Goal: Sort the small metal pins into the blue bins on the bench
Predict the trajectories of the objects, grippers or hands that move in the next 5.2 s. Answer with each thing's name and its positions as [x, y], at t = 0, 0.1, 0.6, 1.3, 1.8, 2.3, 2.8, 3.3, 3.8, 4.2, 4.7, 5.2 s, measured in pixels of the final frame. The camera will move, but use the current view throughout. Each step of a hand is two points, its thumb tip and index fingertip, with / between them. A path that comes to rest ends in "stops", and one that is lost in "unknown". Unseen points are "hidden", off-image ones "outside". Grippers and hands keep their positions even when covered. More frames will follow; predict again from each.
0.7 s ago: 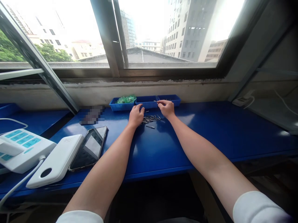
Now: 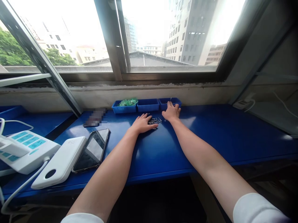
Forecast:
small metal pin: hidden hidden hidden hidden hidden hidden [152, 111] [151, 111] [156, 105] hidden hidden hidden
left hand: [158, 125]/[152, 116] [157, 123]/[152, 116] [158, 130]/[153, 116] [157, 125]/[152, 116] [156, 125]/[153, 115] [157, 124]/[153, 115] [155, 118]/[153, 111] [149, 113]/[151, 113] [150, 112]/[146, 107] [158, 127]/[153, 115] [156, 122]/[154, 118] [156, 123]/[154, 119]
right hand: [164, 111]/[169, 101] [164, 111]/[169, 102] [164, 112]/[169, 102] [151, 117]/[150, 117] [151, 117]/[150, 116] [151, 116]/[152, 117] [152, 107]/[155, 116] [153, 107]/[152, 113] [158, 107]/[156, 106] [164, 110]/[167, 102] [164, 110]/[170, 101] [164, 111]/[170, 102]

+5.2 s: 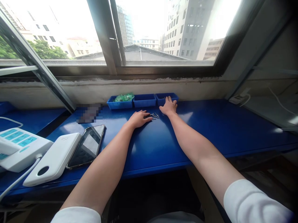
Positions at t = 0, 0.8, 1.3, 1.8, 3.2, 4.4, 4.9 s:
right hand: [161, 106]/[167, 97] [150, 114]/[148, 115] [150, 112]/[150, 111] [148, 109]/[149, 113] [163, 102]/[164, 96] [149, 115]/[148, 115] [150, 115]/[147, 115]

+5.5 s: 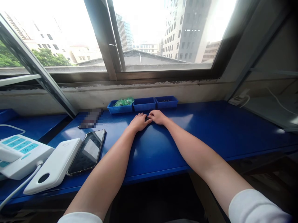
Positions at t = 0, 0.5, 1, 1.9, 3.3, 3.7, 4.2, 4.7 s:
left hand: [152, 120]/[148, 116] [151, 116]/[150, 110] [148, 113]/[149, 112] [145, 112]/[147, 111] [153, 122]/[146, 114] [153, 122]/[146, 114] unknown
right hand: [148, 116]/[149, 118] [146, 113]/[150, 112] [148, 111]/[149, 112] [146, 114]/[145, 110] [152, 113]/[151, 111] [159, 112]/[157, 110] [157, 112]/[154, 108] [156, 112]/[154, 109]

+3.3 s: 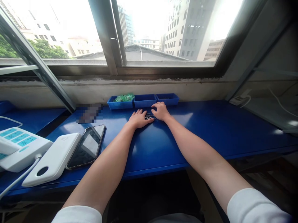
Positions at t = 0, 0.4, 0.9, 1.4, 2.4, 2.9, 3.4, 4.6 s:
right hand: [153, 110]/[151, 108] [160, 109]/[157, 107] [157, 110]/[155, 106] [157, 109]/[155, 106] [162, 112]/[161, 108] [151, 94]/[152, 94] [156, 114]/[156, 114] [150, 103]/[152, 112]

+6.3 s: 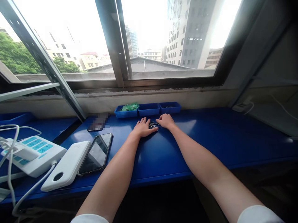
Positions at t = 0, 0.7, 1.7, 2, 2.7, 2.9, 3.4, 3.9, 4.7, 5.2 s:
left hand: [157, 129]/[150, 119] [154, 123]/[150, 115] [152, 119]/[152, 118] [150, 118]/[151, 119] [137, 119]/[138, 118] [137, 124]/[139, 123] [141, 127]/[145, 126] [141, 124]/[144, 124] [151, 121]/[152, 120] [149, 119]/[150, 120]
right hand: [156, 120]/[159, 122] [158, 117]/[154, 116] [152, 113]/[156, 119] [152, 113]/[154, 119] [159, 109]/[158, 107] [163, 106]/[166, 104] [166, 108]/[165, 109] [161, 126]/[162, 126] [152, 119]/[152, 120] [151, 119]/[151, 119]

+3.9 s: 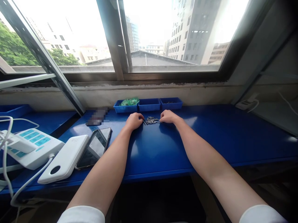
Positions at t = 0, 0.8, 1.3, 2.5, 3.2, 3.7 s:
left hand: [140, 120]/[144, 120] [150, 116]/[152, 116] [148, 115]/[150, 116] [141, 117]/[140, 118] [142, 120]/[140, 122] [141, 116]/[142, 120]
right hand: [161, 122]/[162, 122] [152, 115]/[152, 116] [151, 115]/[151, 115] [169, 110]/[172, 100] [165, 111]/[169, 102] [153, 116]/[150, 114]

